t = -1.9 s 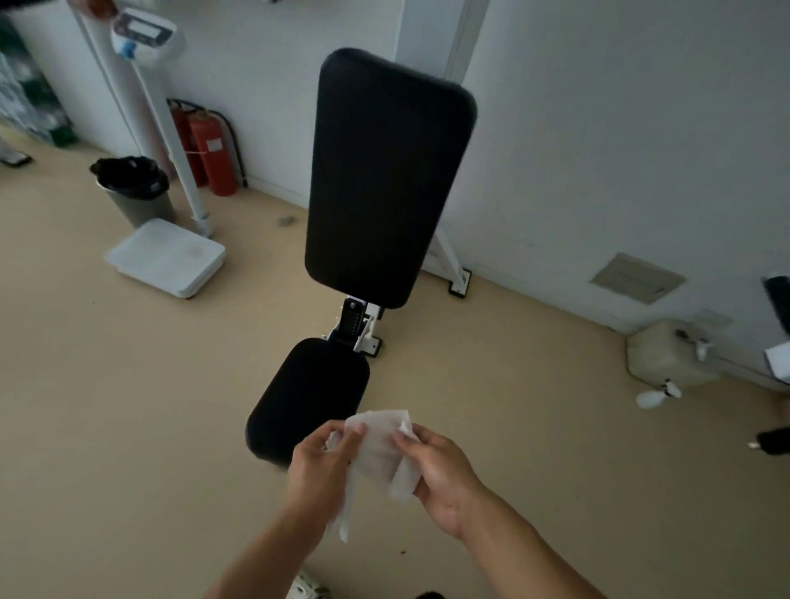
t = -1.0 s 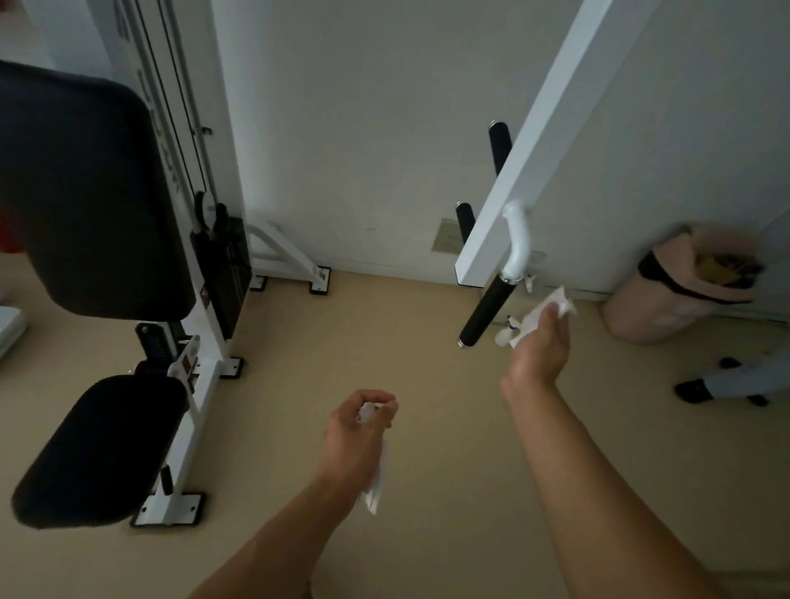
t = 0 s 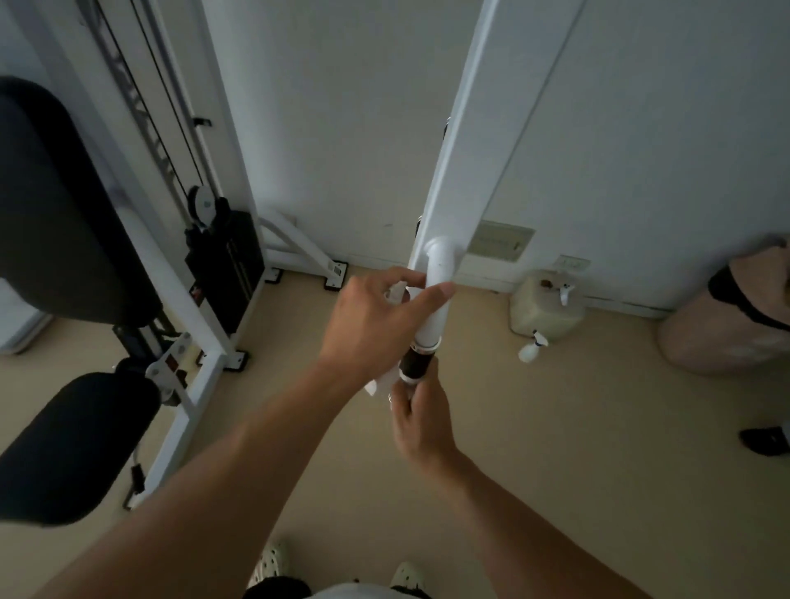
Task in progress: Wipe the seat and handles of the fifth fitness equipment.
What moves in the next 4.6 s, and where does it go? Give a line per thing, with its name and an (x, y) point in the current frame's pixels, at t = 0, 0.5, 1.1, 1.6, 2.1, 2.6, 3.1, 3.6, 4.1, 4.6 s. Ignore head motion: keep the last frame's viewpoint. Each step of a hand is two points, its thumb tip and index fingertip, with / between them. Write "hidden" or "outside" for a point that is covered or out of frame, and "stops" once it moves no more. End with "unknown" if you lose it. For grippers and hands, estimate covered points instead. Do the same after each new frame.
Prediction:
white wet wipe: (416, 372) (444, 369) (441, 408) (428, 145) (442, 121) (457, 97) (416, 112) (425, 118) (443, 108) (402, 210)
crumpled white wet wipe: (377, 380) (397, 395) (391, 391) (384, 255) (357, 233) (434, 177) (415, 176) (422, 200) (419, 216) (459, 186)
left hand: (448, 282)/(434, 282) (461, 285)/(433, 284) (460, 287)/(421, 276) (430, 276)/(393, 205) (396, 237)/(354, 196) (490, 118)/(398, 144) (469, 124)/(359, 106) (496, 137)/(408, 65) (466, 140)/(405, 86) (482, 144)/(415, 97)
right hand: (392, 374)/(396, 362) (415, 357)/(421, 337) (453, 385)/(449, 399) (449, 191)/(459, 204) (397, 146)/(394, 172) (435, 132)/(423, 152) (420, 146)/(392, 125) (428, 156)/(395, 143) (471, 114)/(447, 115) (412, 220)/(392, 219)

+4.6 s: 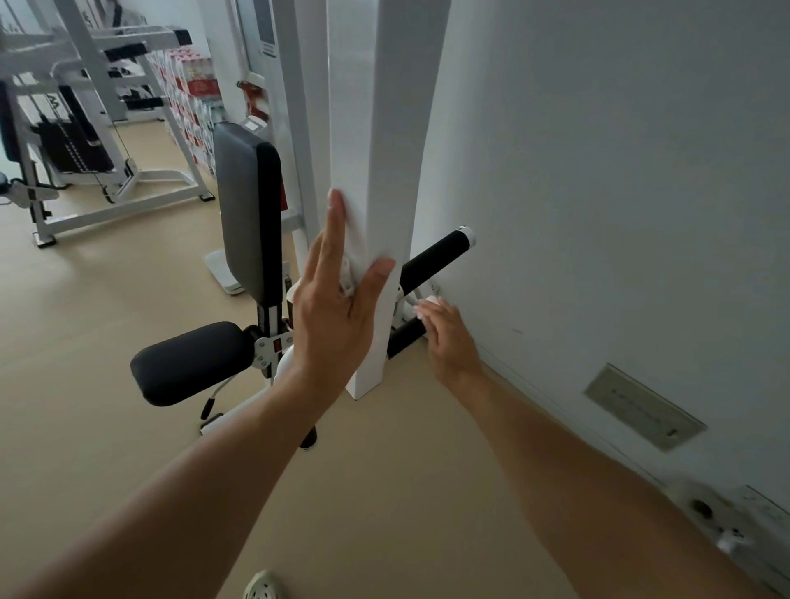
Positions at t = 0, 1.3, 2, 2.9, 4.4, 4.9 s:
white wet wipe: (427, 303) outside outside (23, 138) hidden (71, 116)
crumpled white wet wipe: (347, 279) outside outside outside (44, 66) (33, 55)
left hand: (385, 255)/(325, 200) outside outside outside (66, 57)/(83, 59) (64, 54)/(71, 41)
right hand: (429, 315)/(418, 307) outside outside (26, 133)/(30, 133) (64, 90)/(76, 98) (67, 104)/(85, 123)

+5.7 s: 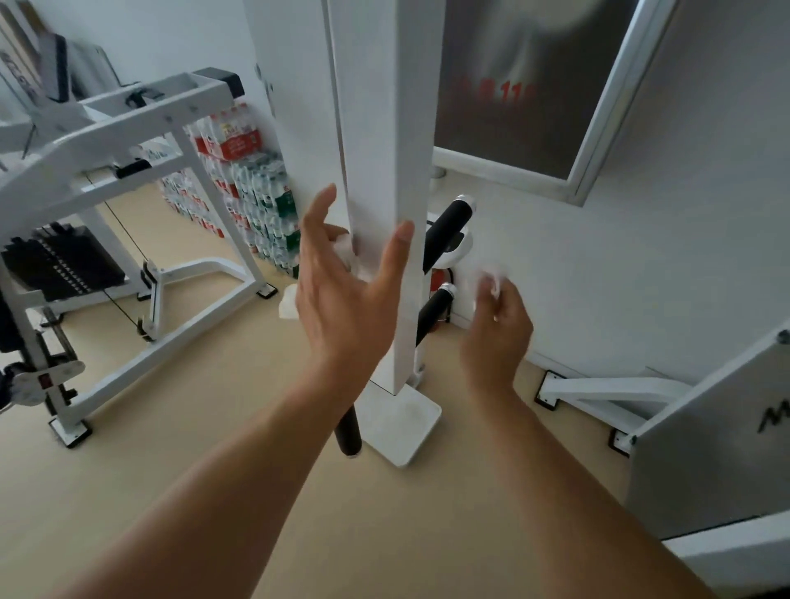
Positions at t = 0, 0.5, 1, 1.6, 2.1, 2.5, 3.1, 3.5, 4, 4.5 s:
white wet wipe: (492, 283) (435, 213) (426, 218) (418, 218) (487, 268) (419, 289) (420, 296) (422, 299) (418, 304) (425, 308)
crumpled white wet wipe: (342, 253) (346, 255) (352, 256) (348, 257) (346, 254) (346, 257) (349, 261) (357, 264) (358, 268) (360, 271)
left hand: (401, 222)/(334, 193) (391, 220)/(363, 248) (393, 220)/(370, 250) (387, 221)/(366, 253) (383, 218)/(361, 250) (386, 222)/(363, 255) (416, 237)/(368, 248) (435, 266)/(367, 237) (427, 261)/(373, 248) (426, 263)/(372, 245)
right hand: (489, 283)/(476, 288) (420, 240)/(408, 242) (447, 215)/(434, 216) (437, 220)/(426, 223) (505, 264)/(488, 263) (426, 288)/(416, 294) (430, 303)/(421, 294) (424, 303)/(398, 307) (426, 308)/(415, 301) (437, 316)/(424, 302)

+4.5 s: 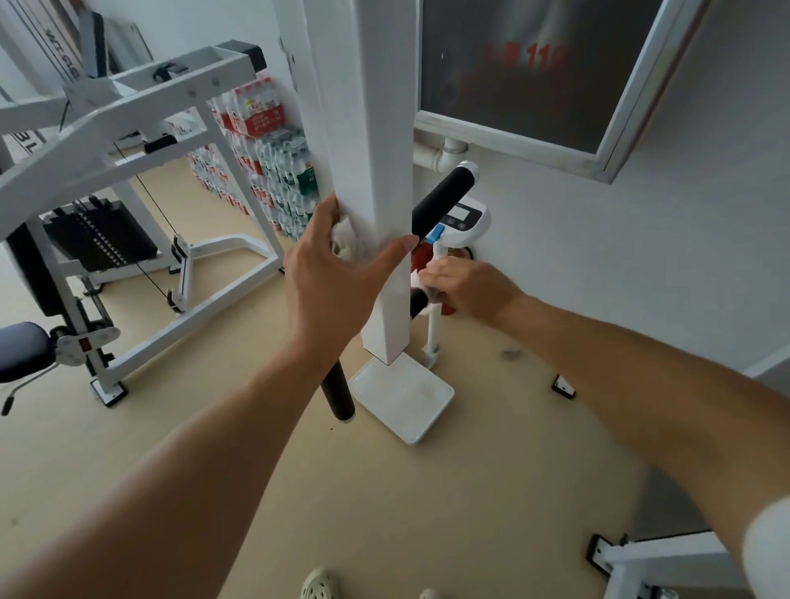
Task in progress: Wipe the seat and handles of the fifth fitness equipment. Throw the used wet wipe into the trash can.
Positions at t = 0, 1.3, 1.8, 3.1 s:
white wet wipe: (427, 284) (280, 508) (181, 319) (317, 209)
crumpled white wet wipe: (344, 238) (275, 290) (171, 305) (312, 203)
left hand: (411, 232)/(359, 212) (252, 231)/(281, 252) (145, 280)/(176, 284) (305, 216)/(317, 215)
right hand: (440, 293)/(426, 278) (276, 485)/(280, 495) (193, 301)/(186, 305) (303, 199)/(313, 202)

